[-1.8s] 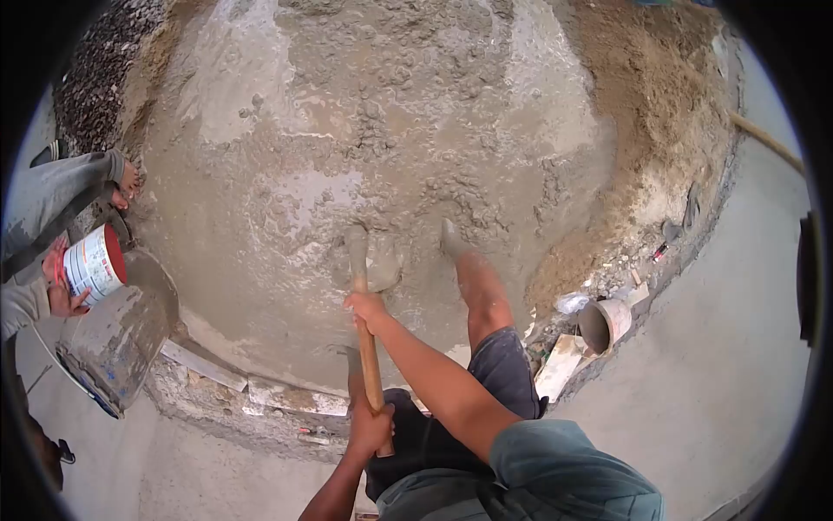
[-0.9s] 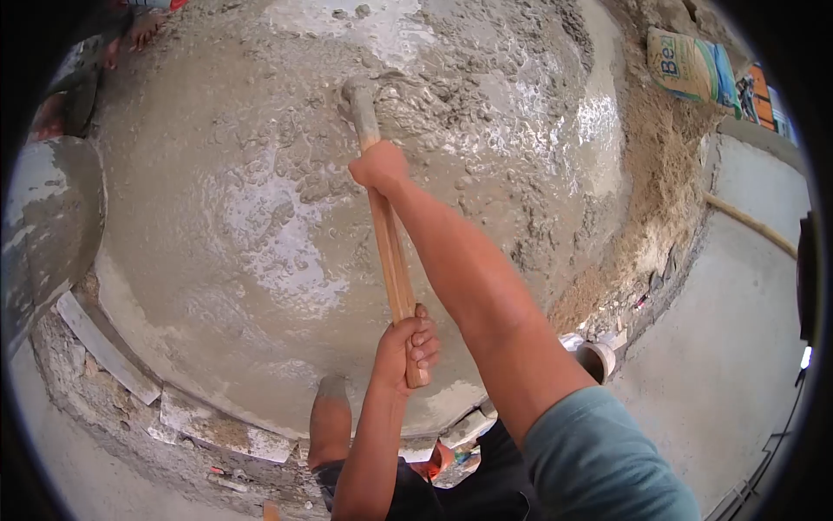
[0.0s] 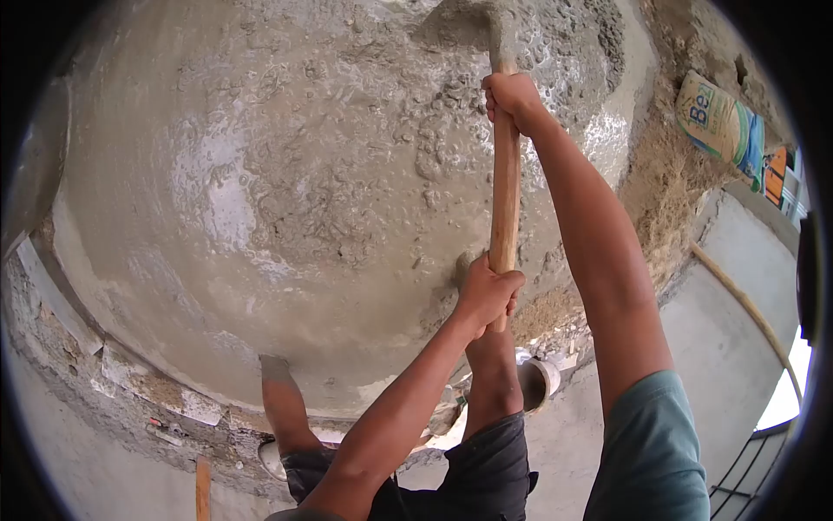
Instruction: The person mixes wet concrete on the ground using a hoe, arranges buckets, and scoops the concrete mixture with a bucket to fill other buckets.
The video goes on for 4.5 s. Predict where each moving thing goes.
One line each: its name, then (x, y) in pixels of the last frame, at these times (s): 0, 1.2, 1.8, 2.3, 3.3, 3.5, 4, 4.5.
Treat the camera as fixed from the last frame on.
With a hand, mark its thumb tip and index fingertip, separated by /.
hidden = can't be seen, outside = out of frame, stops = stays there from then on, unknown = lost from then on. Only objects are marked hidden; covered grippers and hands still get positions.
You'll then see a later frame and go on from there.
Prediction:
wooden-handled hoe: (505, 143) (449, 148) (373, 230) (417, 357) (373, 263) (347, 325) (253, 385) (395, 225)
left hand: (524, 278)/(511, 276) (388, 299)/(378, 290) (401, 381)/(392, 376) (357, 409)/(353, 407) (369, 404)/(371, 401) (337, 455)/(340, 450) (210, 460)/(210, 450) (314, 357)/(312, 339)
right hand: (483, 84)/(487, 95) (440, 108)/(443, 117) (360, 184)/(377, 180) (363, 365)/(373, 359) (380, 209)/(381, 221) (361, 253)/(361, 264) (242, 373)/(243, 375) (393, 180)/(398, 188)

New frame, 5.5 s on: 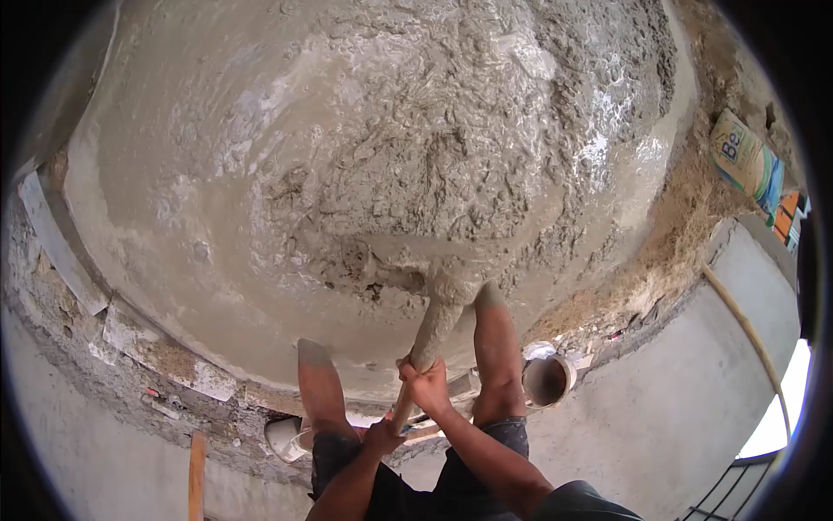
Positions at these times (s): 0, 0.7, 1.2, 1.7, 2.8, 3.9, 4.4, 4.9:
wooden-handled hoe: (431, 336) (565, 191) (470, 277) (358, 361) (483, 300) (209, 339) (140, 223) (165, 183)
left hand: (406, 435)/(397, 424) (577, 308)/(566, 303) (464, 408)/(454, 406) (305, 495)/(304, 487) (467, 422)/(461, 419) (279, 493)/(269, 458) (219, 433)/(222, 426) (209, 414)/(212, 404)
right hand: (404, 362)/(408, 365) (549, 129)/(551, 136) (470, 198)/(467, 207) (336, 366)/(345, 357) (483, 223)/(483, 230) (218, 289)/(229, 279) (129, 224)/(133, 219) (145, 190)/(154, 182)

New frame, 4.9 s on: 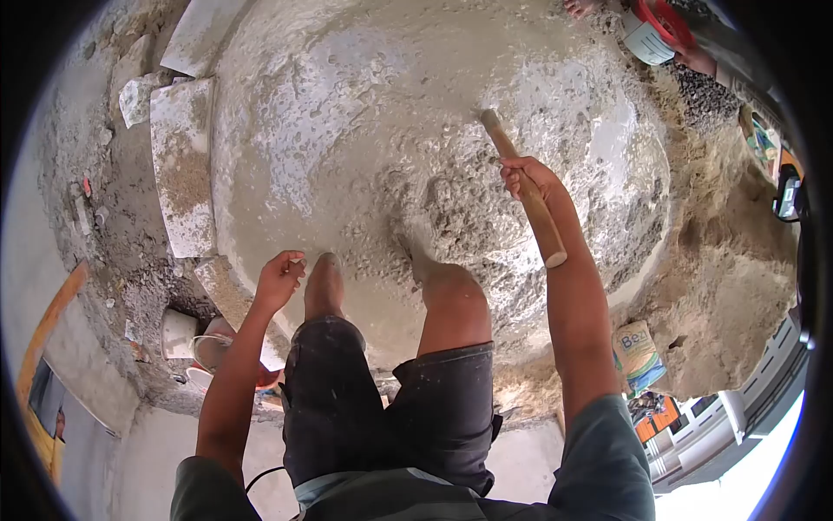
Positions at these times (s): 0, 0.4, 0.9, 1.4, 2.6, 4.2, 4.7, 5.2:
wooden-handled hoe: (523, 185) (526, 186) (528, 200) (487, 267) (138, 253) hidden (121, 276) (132, 265)
small orange bucket: (264, 378) (264, 378) (264, 378) (264, 378) (264, 378) hidden (213, 365) (187, 305)
left hand: (303, 265)/(302, 259) (319, 304)/(318, 300) (377, 401)/(370, 397) (335, 392)/(332, 390) (197, 337)/(198, 345) unknown
right hand: (501, 160)/(507, 165) (505, 161)/(509, 165) (510, 183)/(519, 194) (487, 314)/(497, 274) (119, 285)/(122, 242) unknown

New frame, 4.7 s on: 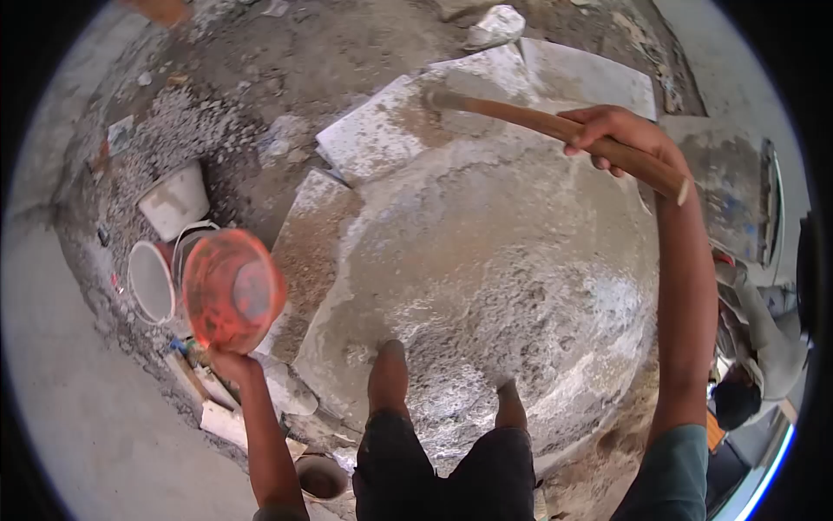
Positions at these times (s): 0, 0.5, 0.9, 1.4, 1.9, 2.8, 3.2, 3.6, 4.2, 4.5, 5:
wooden-handled hoe: (553, 126) (537, 118) (527, 118) (510, 122) (498, 126) (481, 116) (485, 118) (489, 121) (495, 126) (505, 130) (524, 120)
small orange bucket: (234, 290) (246, 186) (248, 195) stops
cement-stained white bucket: (174, 199) (174, 199) (174, 199) (174, 199) (168, 179) (300, 74) stops
pink bucket with white interior: (152, 280) (152, 280) (152, 280) (152, 280) (152, 280) (152, 280) (153, 266) (173, 132) (214, 119) stops
left hand: (213, 336)/(218, 324) (249, 223)/(254, 221) (270, 262)/(272, 260) (164, 208)/(169, 213) (155, 173)/(160, 182) (195, 154)/(186, 156) (161, 241)/(158, 249) (191, 157)/(192, 150) (231, 167)/(216, 150) (270, 332)/(258, 315) (242, 386)/(239, 372)
right hand: (579, 136)/(559, 125) (574, 137)/(549, 116) (567, 136)/(544, 114) (548, 134)/(530, 109) (519, 135)/(518, 111) (487, 136)/(493, 116) (501, 138)/(503, 115) (488, 132)/(496, 107) (497, 133)/(497, 105) (531, 149)/(529, 117) (744, 362)/(776, 319)

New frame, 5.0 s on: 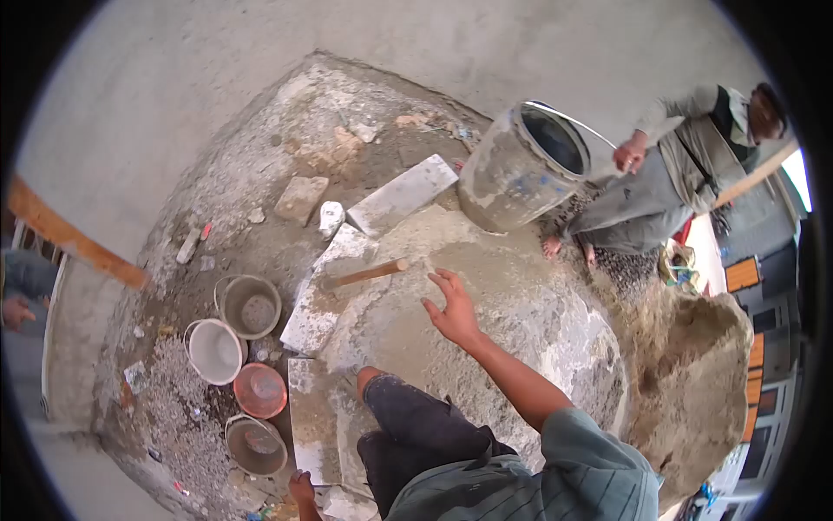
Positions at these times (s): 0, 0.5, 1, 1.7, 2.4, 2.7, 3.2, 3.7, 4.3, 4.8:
white paint bucket with red rim: hidden (709, 255) (709, 255) (709, 255) (599, 272) (553, 360) (475, 389) (578, 389) (632, 398) (557, 386)
left hand: (307, 475)/(302, 471) (343, 429)/(342, 431) (421, 399)/(417, 396) (497, 415)/(487, 408) (535, 436)/(525, 430) (589, 385)/(576, 376) (512, 402)/(499, 400) (586, 394)/(584, 385) (620, 407)/(617, 400) (550, 407)/(541, 391)
right hand: (426, 303)/(432, 276) (542, 435)/(543, 437) (569, 446)/(566, 447) (733, 251)/(723, 255) (623, 297)/(621, 289) (577, 368)/(577, 354) (526, 420)/(520, 405) (604, 408)/(610, 402) (656, 421)/(664, 419) (589, 395)/(594, 393)

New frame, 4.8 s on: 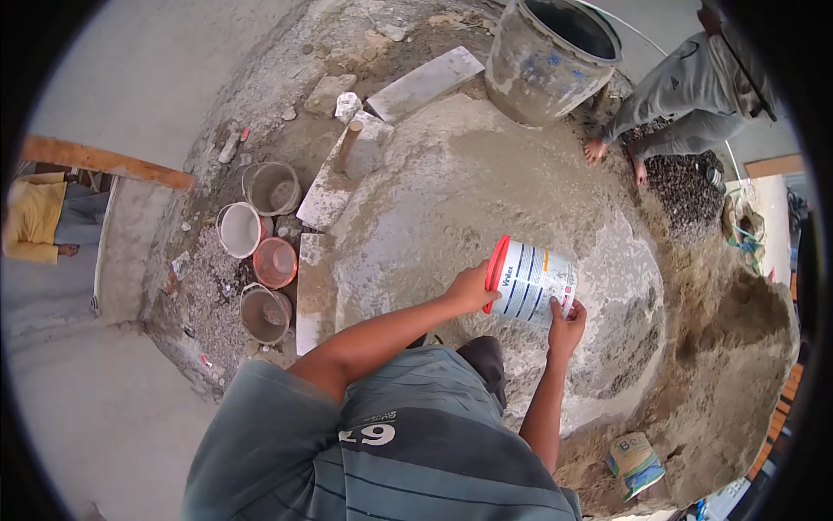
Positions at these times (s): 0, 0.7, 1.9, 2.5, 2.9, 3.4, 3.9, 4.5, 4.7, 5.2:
white paint bucket with red rim: (530, 283) (350, 259) (340, 293) (501, 279) (475, 280) (479, 247) (424, 244) (428, 299) (421, 302) (343, 271)
left hand: (496, 296)/(491, 273) (338, 266)/(328, 251) (337, 299)/(325, 286) (499, 303)/(492, 283) (469, 297)/(464, 278) (454, 251)/(453, 243) (417, 253)/(417, 251) (412, 291)/(409, 293) (398, 294)/(393, 296) (310, 271)/(303, 270)

